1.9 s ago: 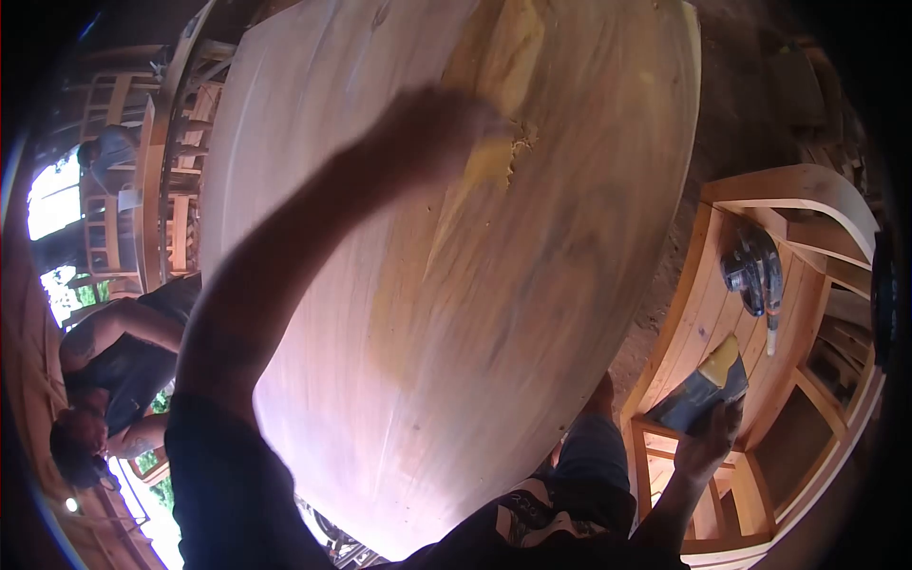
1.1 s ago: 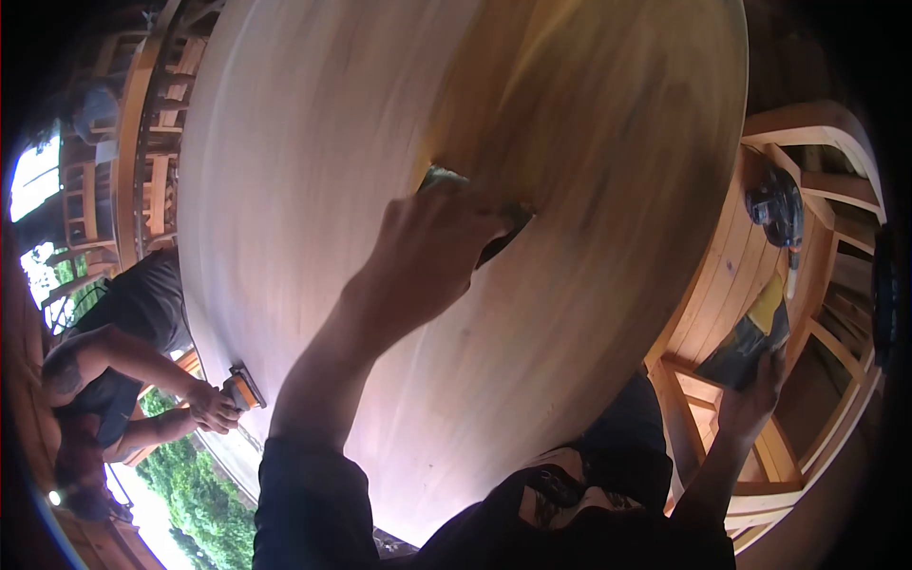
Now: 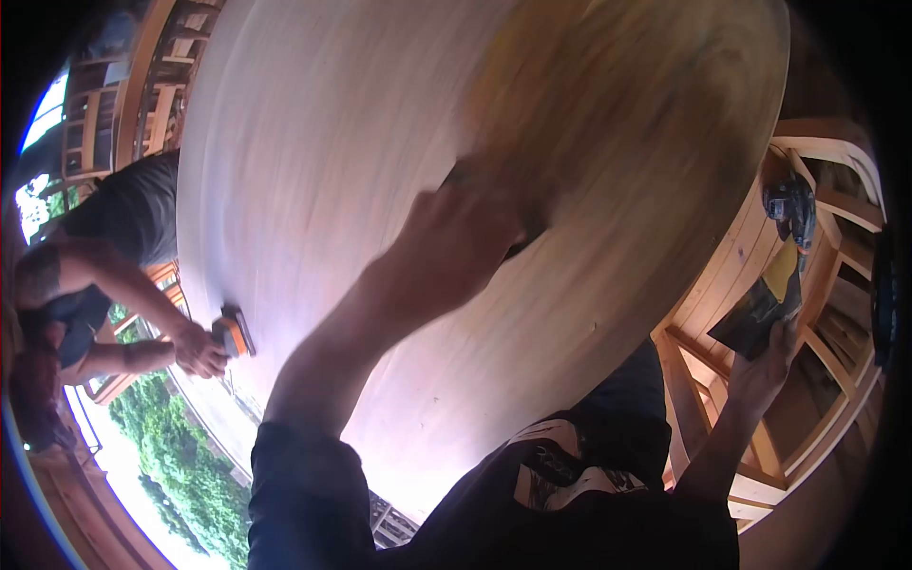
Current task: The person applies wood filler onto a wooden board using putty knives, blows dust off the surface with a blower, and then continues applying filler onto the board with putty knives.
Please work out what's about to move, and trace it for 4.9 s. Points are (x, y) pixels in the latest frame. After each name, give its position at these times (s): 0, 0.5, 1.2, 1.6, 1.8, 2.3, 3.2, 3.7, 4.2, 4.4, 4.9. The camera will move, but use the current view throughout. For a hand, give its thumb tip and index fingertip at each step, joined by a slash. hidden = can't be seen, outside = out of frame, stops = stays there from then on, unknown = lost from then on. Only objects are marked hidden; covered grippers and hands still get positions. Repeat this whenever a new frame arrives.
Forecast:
metal putty scraper blade: (499, 204) (490, 181) (478, 148) (476, 223) (512, 177) (517, 195) (565, 203) (455, 343) (490, 327) (583, 198) (484, 330)
wide dark putty knife with yellow filler: (761, 305) (764, 324) (747, 322) (731, 343) (735, 332) (717, 360) (699, 392) (677, 428) (674, 444) (672, 448) (669, 472)
left hand: (474, 235)/(515, 224) outside (421, 154)/(471, 144) (451, 229)/(497, 221) (486, 205)/(532, 188) (495, 201)/(534, 190) (514, 192)/(562, 191) (418, 345)/(469, 339) (455, 320)/(511, 314) (528, 194)/(581, 192) (424, 339)/(473, 327)
right hand: (781, 332)/(786, 304) (786, 345)/(785, 322) (763, 340)/(770, 307) (752, 358)/(759, 323) (747, 351)/(757, 319) (736, 384)/(743, 345) (717, 415)/(728, 371) (698, 448)/(712, 411) (696, 468)/(701, 438) (683, 471)/(697, 447) (683, 492)/(702, 468)

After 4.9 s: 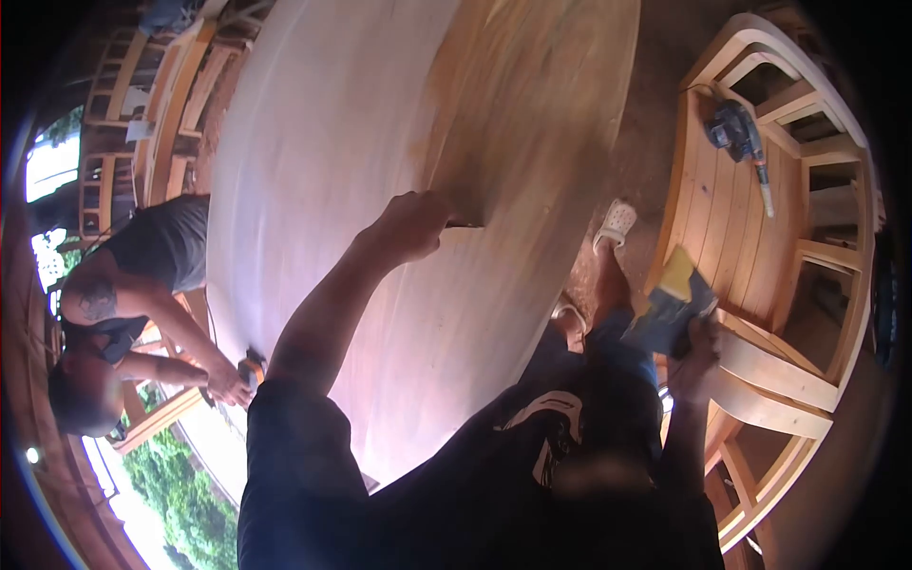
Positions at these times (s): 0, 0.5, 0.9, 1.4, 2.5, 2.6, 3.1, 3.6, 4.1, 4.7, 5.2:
metal putty scraper blade: (463, 221) (507, 128) (497, 162) (485, 208) (691, 386) (692, 391) (689, 398) (686, 412) (738, 274) (713, 133) (753, 34)
wide dark putty knife with yellow filler: (670, 305) (667, 345) (678, 334) (683, 292) (758, 337) (759, 342) (759, 356) (775, 391) (782, 260) (779, 164) (741, 80)
left hand: (419, 231)/(455, 224) (482, 135)/(502, 130) (467, 124)/(501, 118) (451, 221)/(483, 212) (645, 431)/(673, 373) (643, 431)/(673, 379) (669, 413)/(715, 380) (644, 422)/(683, 415) (733, 272)/(714, 252) (707, 130)/(705, 127) (736, 33)/(759, 40)
right hand: (695, 321)/(699, 288) (686, 364)/(692, 330) (697, 348)/(710, 316) (705, 311)/(705, 280) (771, 371)/(785, 336) (772, 375)/(787, 338) (772, 384)/(792, 344) (783, 418)/(803, 391) (786, 295)/(798, 281) (791, 182)/(792, 172) (764, 91)/(753, 79)

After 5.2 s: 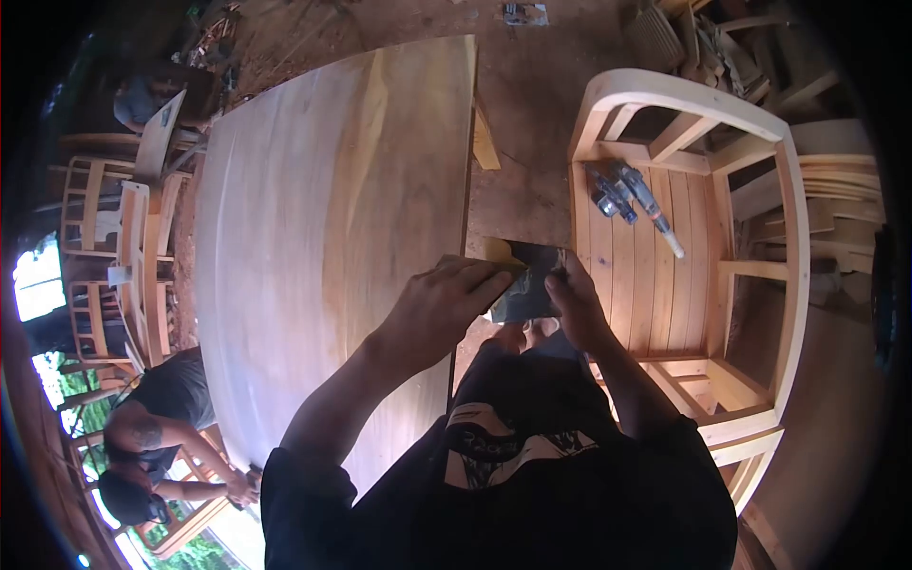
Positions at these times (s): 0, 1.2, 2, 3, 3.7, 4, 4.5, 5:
metal putty scraper blade: (499, 271) (316, 171) (323, 68) (359, 63) (314, 56) (320, 49) (343, 57) (339, 64)
wide dark putty knife with yellow filler: (523, 279) (391, 135) (447, 70) (445, 70) (444, 69) (441, 68) (448, 71) (453, 74)
left hand: (469, 297)/(505, 277) (307, 176)/(314, 162) (326, 77)/(329, 65) (349, 68)/(363, 59) (312, 52)/(320, 49) (318, 47)/(321, 42) (329, 58)/(347, 55) (318, 72)/(342, 62)
right hand: (550, 278)/(547, 258) (403, 123)/(401, 119) (459, 57)/(466, 57) (459, 57)/(463, 61) (459, 59)/(461, 59) (455, 55)/(458, 56) (462, 59)/(468, 60) (466, 62)/(471, 60)

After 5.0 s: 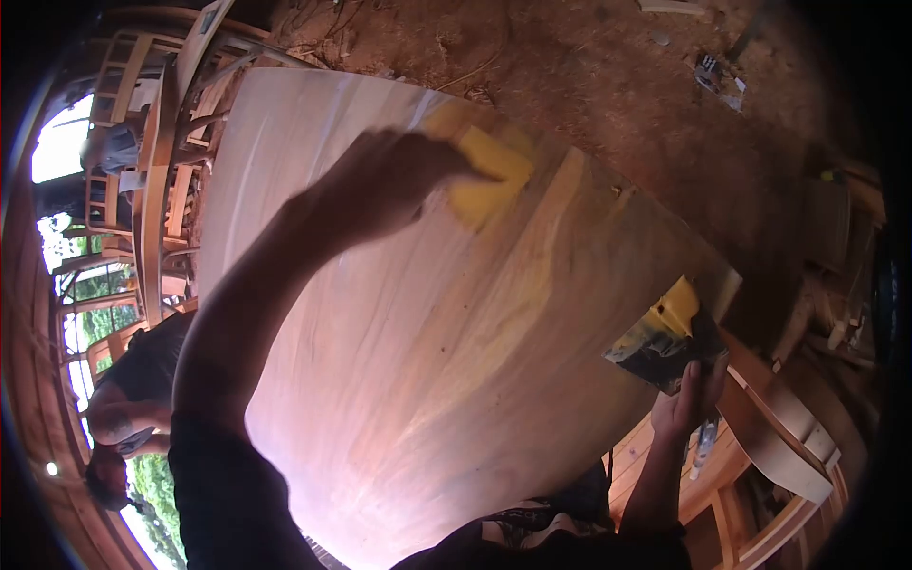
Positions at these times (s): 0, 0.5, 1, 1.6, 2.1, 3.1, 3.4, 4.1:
metal putty scraper blade: (479, 175) (496, 192) (358, 420) (494, 174) (371, 391) (382, 372) (386, 366) (324, 496)
wide dark putty knife with yellow filler: (664, 338) (685, 332) (686, 326) (680, 323) (699, 298) (713, 287) (732, 273) (524, 524)
left hand: (419, 169)/(489, 174) (453, 182)/(500, 191) (359, 435)/(377, 436) (470, 173)/(498, 175) (338, 395)/(380, 396) (358, 317)/(392, 309) (353, 365)/(375, 355) (323, 509)/(336, 508)
right hand: (697, 363)/(704, 333) (693, 365)/(719, 346) (703, 361)/(719, 329) (696, 353)/(713, 331) (718, 334)/(737, 311) (727, 324)/(747, 309) (734, 310)/(753, 293) (521, 532)/(532, 530)

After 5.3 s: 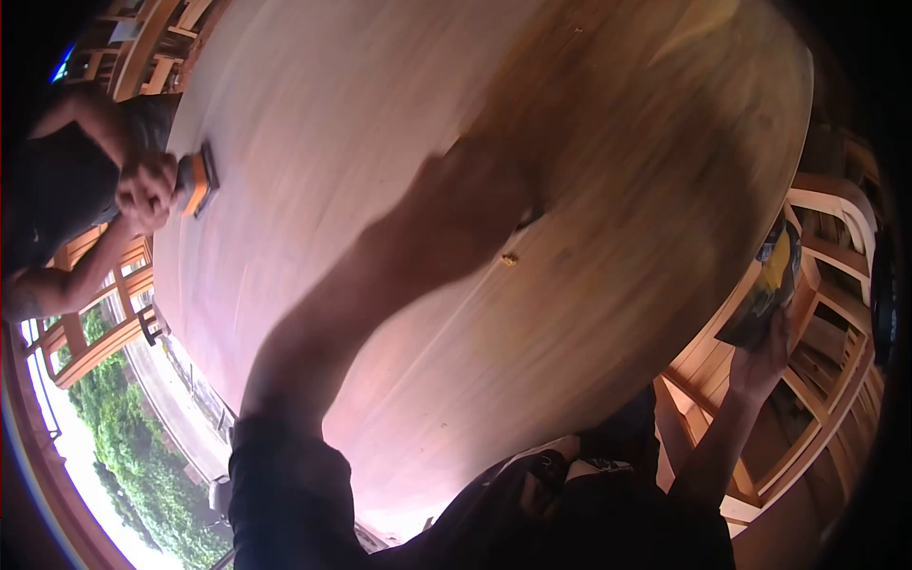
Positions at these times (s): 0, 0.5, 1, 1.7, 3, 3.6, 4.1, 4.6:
metal putty scraper blade: (520, 211) (495, 246) (409, 345) (445, 332) outside hidden hidden hidden
wide dark putty knife with yellow filler: (762, 288) (725, 335) (684, 342) (659, 400) (715, 541) hidden hidden hidden
left hand: (484, 205)/(525, 198) (445, 244)/(504, 244) (405, 380)/(441, 370) (416, 351)/(462, 345) outside unknown
right hand: (779, 320)/(781, 288) (735, 355)/(747, 335) (712, 360)/(706, 323) (688, 413)/(696, 365) (743, 548)/(777, 510) unknown

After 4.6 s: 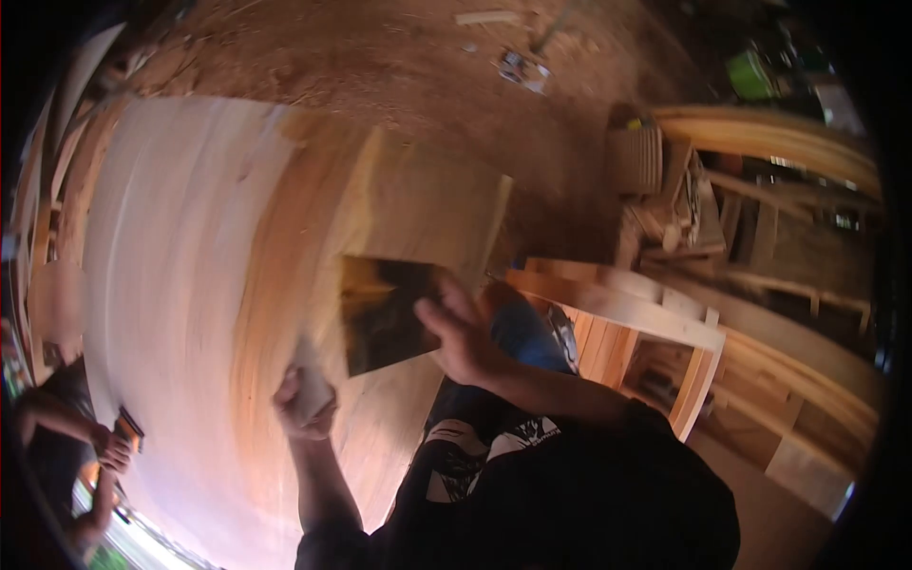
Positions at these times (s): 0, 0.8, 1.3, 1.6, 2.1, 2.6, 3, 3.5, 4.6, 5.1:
metal putty scraper blade: (309, 382) (613, 24) (707, 44) (684, 14) outside outside outside (202, 2) (215, 407) (226, 440)
wide dark putty knife with yellow filler: (388, 311) (642, 44) (712, 78) (704, 31) outside outside outside (156, 27) (154, 185) (152, 189)
left hand: (284, 380)/(304, 362) (612, 14)/(610, 25) (705, 33)/(705, 46) (681, 3)/(680, 16) outside outside outside outside/(194, 10) (226, 418)/(215, 414) (228, 451)/(221, 438)
right hand: (424, 310)/(407, 281) (653, 59)/(652, 51) (720, 91)/(718, 88) (715, 43)/(711, 38) outside outside outside (155, 14)/(144, 30) (138, 180)/(141, 193) (135, 183)/(141, 196)

